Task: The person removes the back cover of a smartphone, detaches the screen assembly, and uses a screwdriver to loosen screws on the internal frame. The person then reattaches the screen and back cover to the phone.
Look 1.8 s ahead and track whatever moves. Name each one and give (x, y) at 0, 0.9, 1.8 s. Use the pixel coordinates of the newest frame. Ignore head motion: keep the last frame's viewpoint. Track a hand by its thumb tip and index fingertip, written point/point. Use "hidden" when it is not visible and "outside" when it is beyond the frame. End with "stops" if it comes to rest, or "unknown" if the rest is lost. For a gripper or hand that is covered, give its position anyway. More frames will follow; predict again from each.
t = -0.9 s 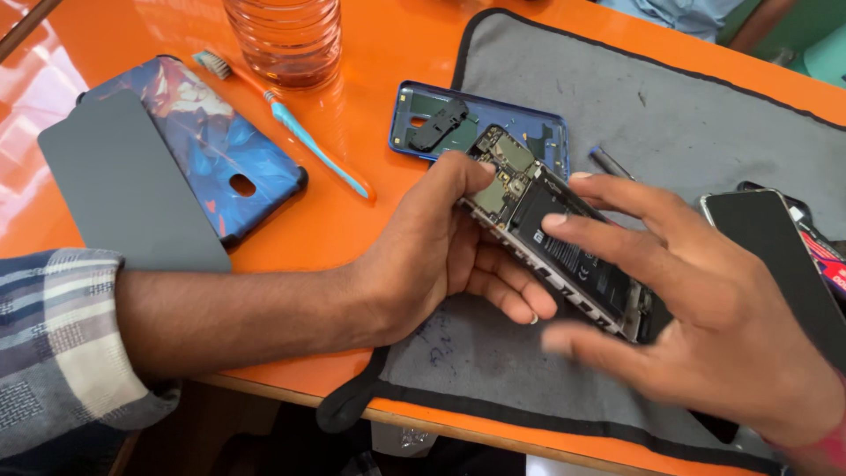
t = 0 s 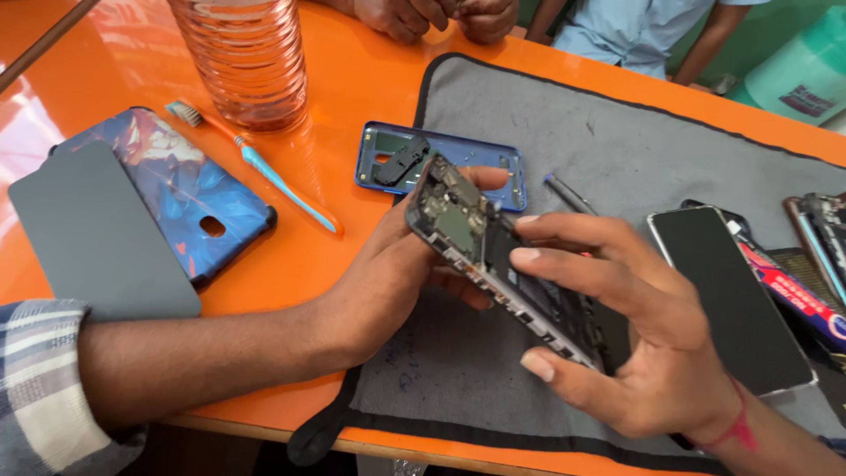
opened smartphone frame with exposed internals: (509, 268) (510, 257) (484, 278)
left hand: (457, 211)/(496, 182) (472, 194)/(506, 198) (464, 206)/(513, 203)
right hand: (540, 360)/(533, 260) (596, 251)/(513, 234) (558, 284)/(506, 278)

